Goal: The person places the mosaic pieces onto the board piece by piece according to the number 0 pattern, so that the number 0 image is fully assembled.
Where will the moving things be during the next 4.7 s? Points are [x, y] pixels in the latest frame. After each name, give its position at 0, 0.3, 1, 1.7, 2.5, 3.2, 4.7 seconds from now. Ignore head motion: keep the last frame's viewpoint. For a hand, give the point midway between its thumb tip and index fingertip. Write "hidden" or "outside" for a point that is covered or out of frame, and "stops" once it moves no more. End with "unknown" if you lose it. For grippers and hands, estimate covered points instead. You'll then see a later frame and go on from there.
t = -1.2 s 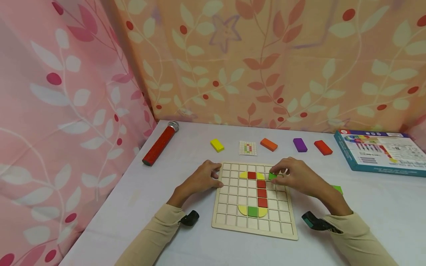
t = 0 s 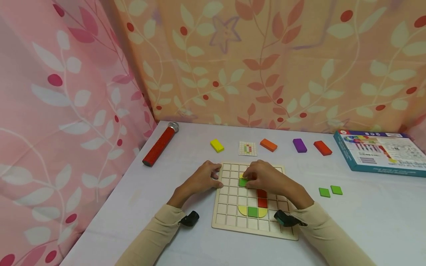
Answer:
green square mosaic tile: [324, 192] [324, 192] [325, 190] [315, 190] [250, 187] [243, 191] [243, 192]
right hand: [244, 184] [264, 181] [320, 193] [314, 192] [247, 190] [240, 193] [337, 191]

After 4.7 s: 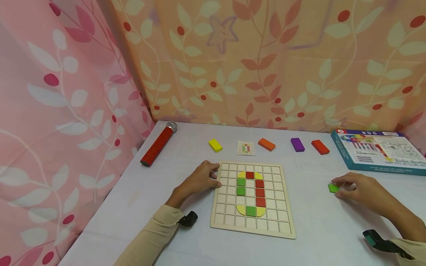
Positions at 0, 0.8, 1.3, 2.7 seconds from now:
green square mosaic tile: [333, 188] [282, 190] [249, 196] [241, 200]
right hand: [335, 190] [281, 193] [248, 199] [241, 201]

